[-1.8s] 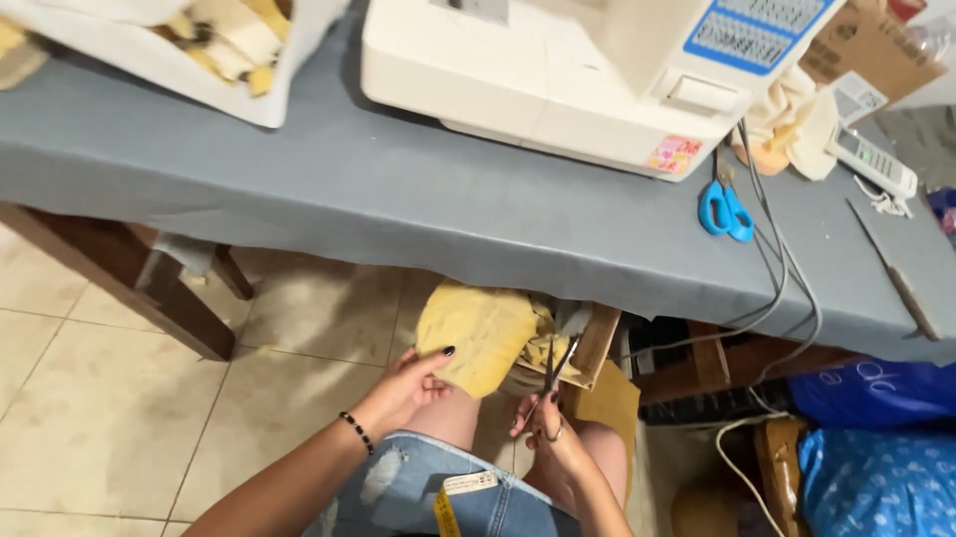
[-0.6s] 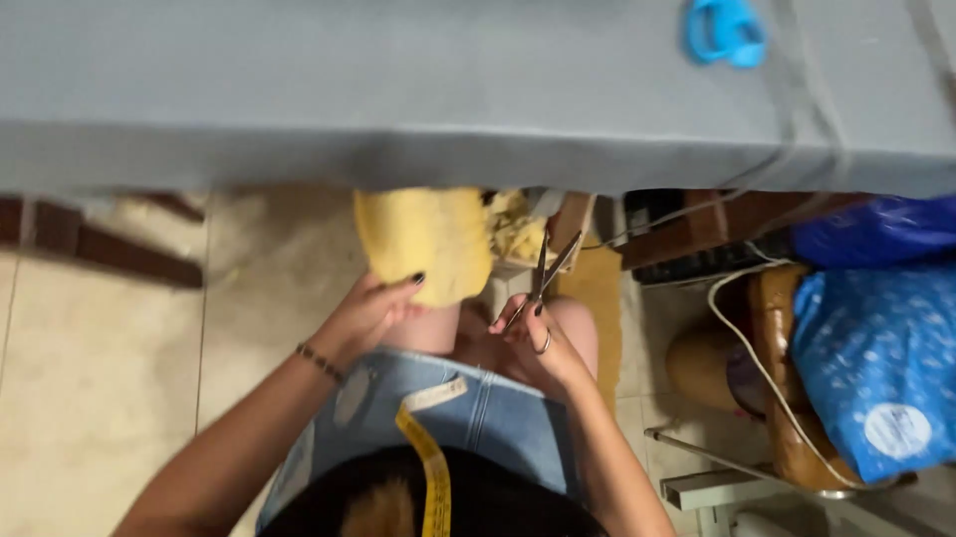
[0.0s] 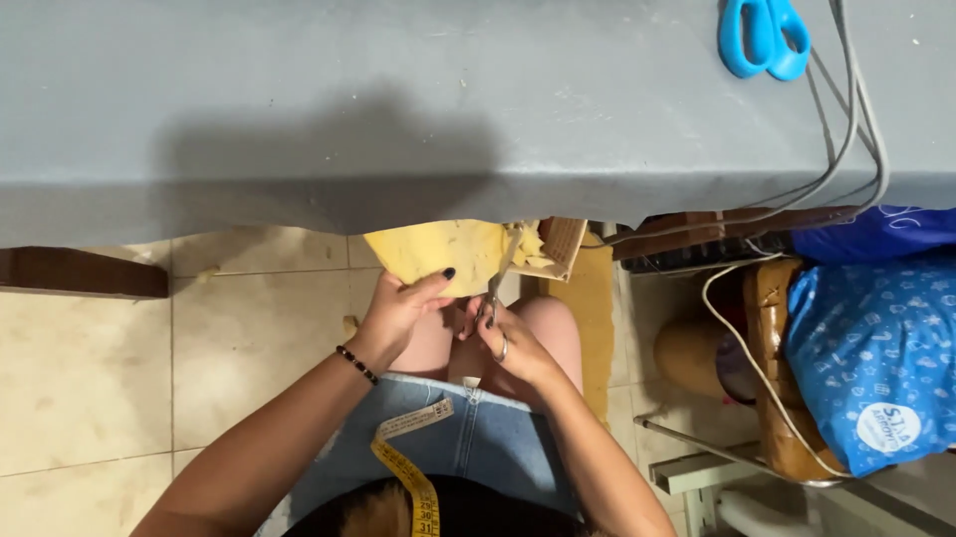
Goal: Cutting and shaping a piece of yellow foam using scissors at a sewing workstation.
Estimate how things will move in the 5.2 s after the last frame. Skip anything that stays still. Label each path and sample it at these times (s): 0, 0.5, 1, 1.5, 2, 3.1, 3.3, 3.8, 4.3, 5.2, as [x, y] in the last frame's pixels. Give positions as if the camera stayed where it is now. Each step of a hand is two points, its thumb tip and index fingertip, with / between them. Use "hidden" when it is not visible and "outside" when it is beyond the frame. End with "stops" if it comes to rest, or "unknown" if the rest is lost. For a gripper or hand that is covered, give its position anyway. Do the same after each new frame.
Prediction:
yellow foam piece: [438, 251] [442, 249] [442, 257] [444, 260] [447, 264] [445, 278] [448, 279] [440, 280] [437, 272] [441, 285]
silver metal scissors: [496, 283] [496, 283] [501, 288] [501, 290] [505, 295] [504, 305] [503, 302] [502, 281] [498, 278] [500, 286]
left hand: [456, 277]/[434, 253] [462, 268]/[442, 253] [454, 282]/[434, 262] [462, 289]/[440, 268] [466, 304]/[448, 275] [452, 325]/[442, 295] [452, 324]/[443, 294] [434, 328]/[437, 303] [434, 267]/[421, 244] [430, 289]/[419, 266]
right hand: [480, 316]/[466, 314] [477, 301]/[475, 320] [485, 320]/[481, 324] [482, 312]/[481, 328] [486, 319]/[488, 334] [479, 312]/[478, 332] [491, 310]/[484, 328] [483, 302]/[487, 323] [481, 301]/[483, 319] [479, 292]/[478, 315]

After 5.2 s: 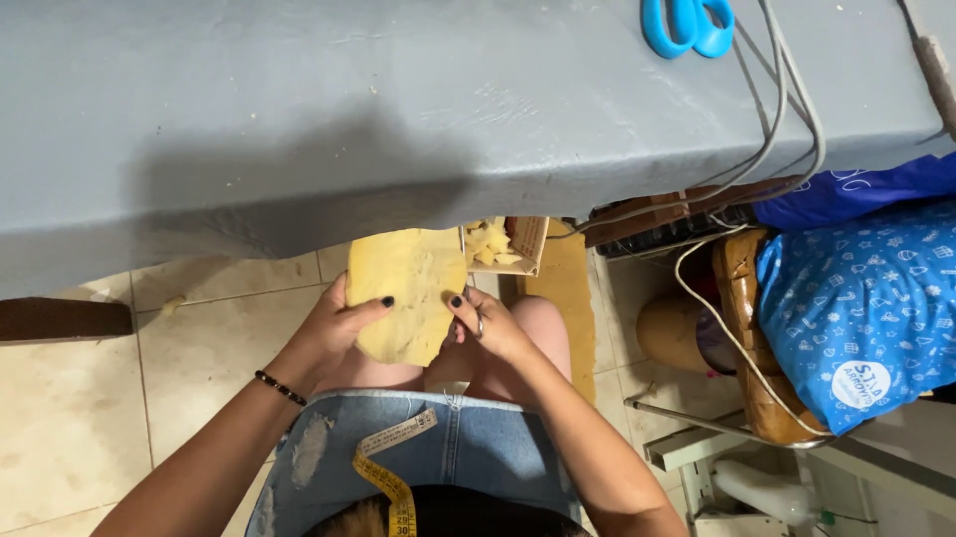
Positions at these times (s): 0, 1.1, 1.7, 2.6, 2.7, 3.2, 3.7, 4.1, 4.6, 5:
yellow foam piece: [408, 292] [410, 296] [409, 321] [414, 253] [397, 251] [361, 255] [373, 260] [370, 251] [382, 257] [380, 257]
silver metal scissors: [469, 286] [469, 297] [502, 289] [506, 276] [494, 279] [471, 292] [462, 281] [475, 276] [464, 283] [478, 278]
left hand: [395, 298]/[383, 275] [397, 307]/[391, 283] [376, 334]/[383, 288] [331, 338]/[352, 266] [400, 337]/[390, 281] [392, 278]/[369, 251] [413, 286]/[392, 262] [395, 266]/[374, 239] [404, 278]/[386, 248] [383, 271]/[370, 245]
right hand: [448, 295]/[450, 318] [450, 299]/[450, 323] [490, 282]/[471, 277] [479, 267]/[481, 264] [463, 272]/[473, 279] [456, 334]/[440, 328] [440, 299]/[438, 313] [464, 294]/[461, 316] [446, 308]/[450, 319] [472, 306]/[464, 319]

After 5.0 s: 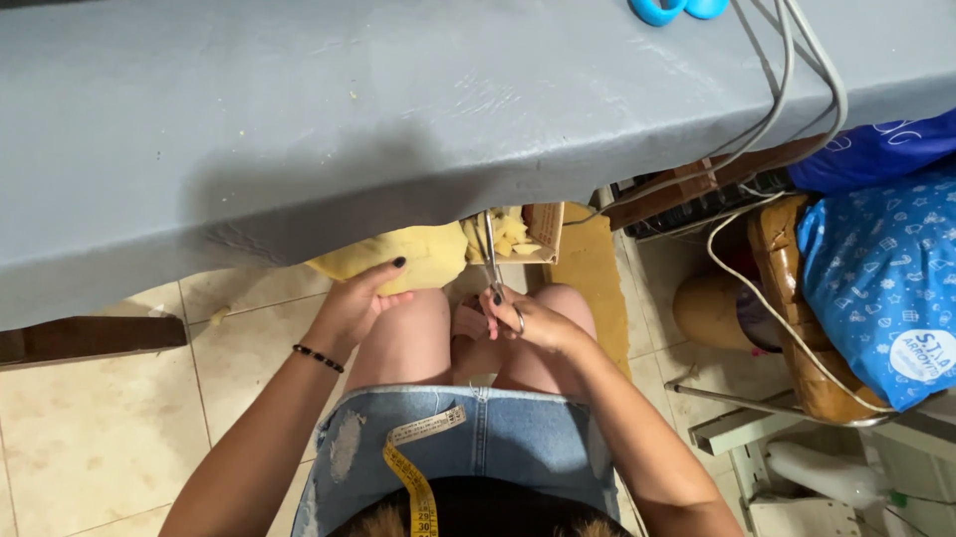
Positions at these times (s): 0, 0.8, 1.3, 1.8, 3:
yellow foam piece: [396, 255] [415, 259] [406, 242] [394, 247] [395, 262]
silver metal scissors: [493, 268] [486, 271] [479, 260] [480, 263] [469, 266]
left hand: [399, 269]/[386, 245] [410, 270]/[398, 253] [421, 261]/[414, 249] [417, 252]/[399, 235] [447, 262]/[454, 292]
right hand: [488, 297]/[483, 310] [478, 297]/[478, 302] [469, 297]/[468, 302] [471, 291]/[469, 307] [444, 278]/[441, 285]

